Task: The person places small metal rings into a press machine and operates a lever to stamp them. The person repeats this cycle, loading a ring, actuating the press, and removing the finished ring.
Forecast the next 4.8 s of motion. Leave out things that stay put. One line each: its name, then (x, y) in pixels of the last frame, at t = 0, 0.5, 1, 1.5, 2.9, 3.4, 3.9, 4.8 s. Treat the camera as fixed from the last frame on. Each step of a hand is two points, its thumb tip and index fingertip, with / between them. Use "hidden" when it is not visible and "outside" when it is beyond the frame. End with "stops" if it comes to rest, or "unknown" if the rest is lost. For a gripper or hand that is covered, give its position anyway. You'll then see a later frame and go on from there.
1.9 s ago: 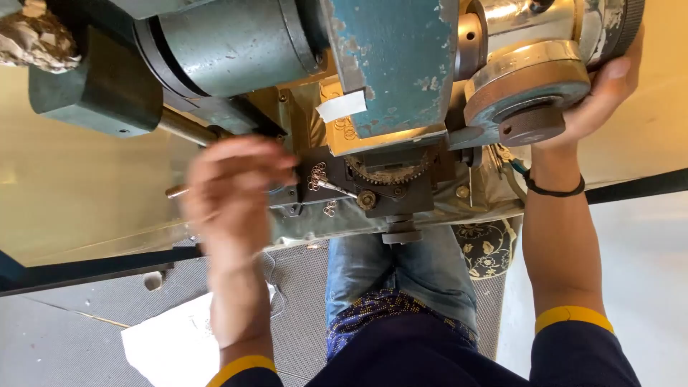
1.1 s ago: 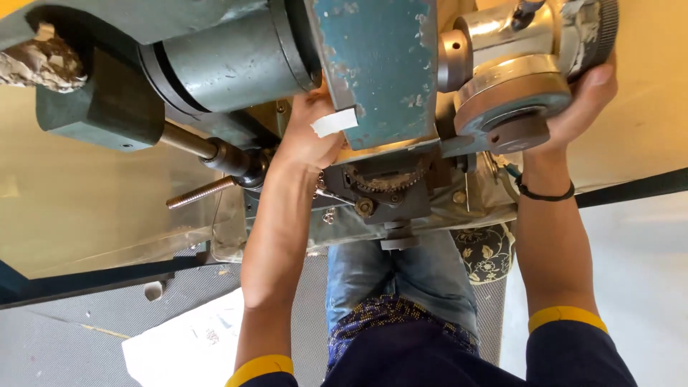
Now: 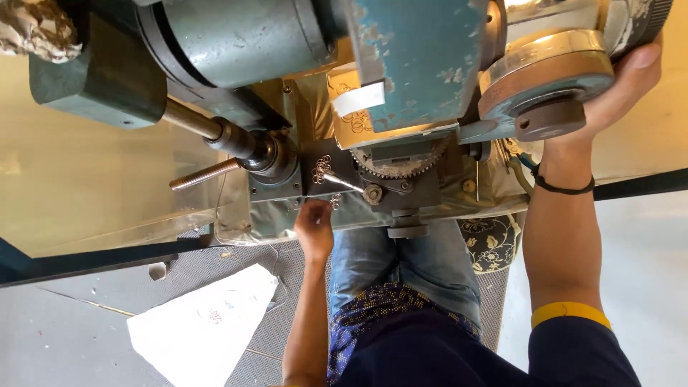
left hand: (327, 209)/(327, 206) (317, 208)/(317, 199) (354, 96)/(338, 108) (341, 109)/(338, 104) (353, 71)/(333, 78) (345, 71)/(323, 44) (365, 88)/(393, 75) (384, 69)/(397, 55)
right hand: (648, 55)/(605, 36) (649, 59)/(610, 26) (652, 62)/(618, 9) (647, 53)/(605, 35) outside unknown

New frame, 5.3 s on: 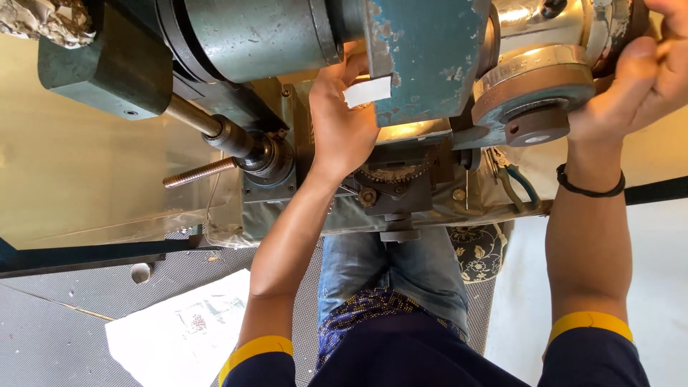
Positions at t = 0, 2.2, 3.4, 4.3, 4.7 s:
knurled metal lever handle: (199, 172) (199, 172) (209, 187) (210, 191) (213, 195)
left hand: (377, 91)/(392, 72) (210, 179)/(170, 156) (260, 172)/(213, 143) (262, 172)/(212, 140) (263, 171)/(211, 148)
right hand: (651, 46)/outside (644, 44)/outside (642, 36)/outside (642, 64)/(657, 4) (643, 58)/outside

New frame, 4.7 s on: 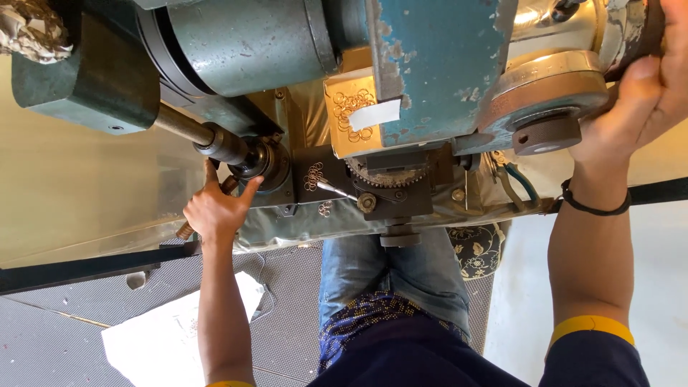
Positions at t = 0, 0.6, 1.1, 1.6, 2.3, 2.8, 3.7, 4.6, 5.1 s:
knurled metal lever handle: (206, 207) (212, 211) (211, 212) (211, 212) (217, 214) (220, 218) (229, 222) (193, 181) (193, 181)
dark knurled handwheel: (645, 32) (646, 26) (644, 30) (645, 29) (647, 27) (644, 32) (642, 33) (638, 36) (624, 40)
left hand: (258, 178)/(203, 156) (260, 178)/(206, 165) (260, 178)/(205, 165) (259, 178)/(206, 163) (262, 177)/(205, 171) (264, 175)/(207, 175) (264, 172)/(205, 182) (132, 177)/(114, 148) unknown
right hand: (653, 67)/(660, 3) (657, 60)/outside (647, 81)/(673, 21) (656, 68)/(652, 3) (652, 71)/(662, 3) (643, 86)/(674, 25) (625, 94)/(664, 46) (623, 95)/(638, 15) (614, 103)/(625, 20)

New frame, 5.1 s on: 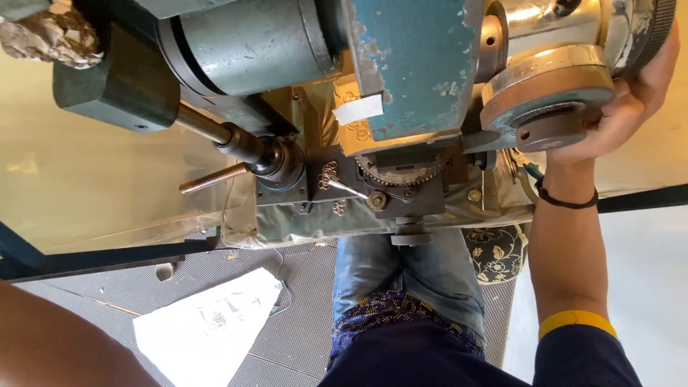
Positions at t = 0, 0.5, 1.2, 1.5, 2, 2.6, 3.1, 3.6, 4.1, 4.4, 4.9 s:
dark knurled handwheel: (649, 34) (651, 38) (657, 35) (661, 35) (661, 35) (659, 40) (633, 57) (639, 51) (633, 52) (641, 49) (638, 49)
right hand: (639, 100)/(650, 14) (651, 79)/(639, 23) (659, 80)/(642, 30) (657, 78)/(643, 29) (657, 82)/(649, 27) (656, 87)/(663, 23) (646, 78)/(623, 60) (647, 91)/(651, 50) (645, 90)/(643, 53) (645, 91)/(645, 51) (645, 96)/(649, 38)

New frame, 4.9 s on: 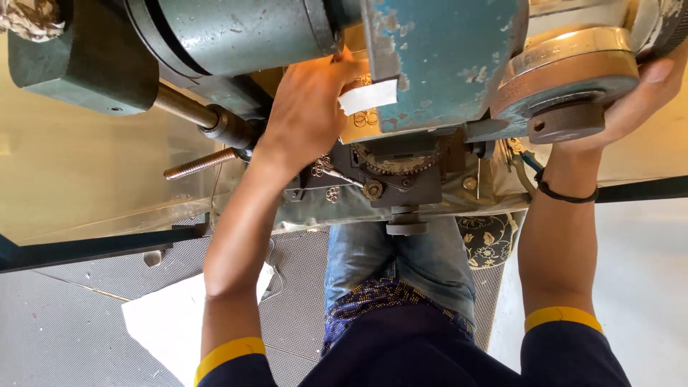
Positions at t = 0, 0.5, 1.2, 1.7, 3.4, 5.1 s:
dark knurled handwheel: (667, 28) (679, 21) outside (687, 25) hidden (675, 16)
small metal ring: hidden hidden hidden (430, 144) (389, 134) hidden
left hand: (319, 107)/(352, 80) (343, 90)/(355, 82) (367, 95)/(376, 86) (417, 137)/(434, 133) (384, 139)/(382, 132) (383, 73)/(355, 65)
right hand: (663, 81)/(674, 15) (663, 72)/(651, 11) (666, 65)/outside (443, 183)/(460, 165) unknown

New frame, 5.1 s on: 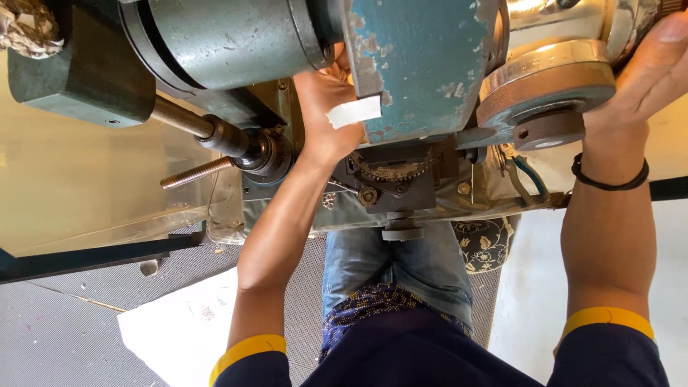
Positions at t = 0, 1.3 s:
left hand: (373, 79)/(345, 72) (396, 91)/(366, 37)

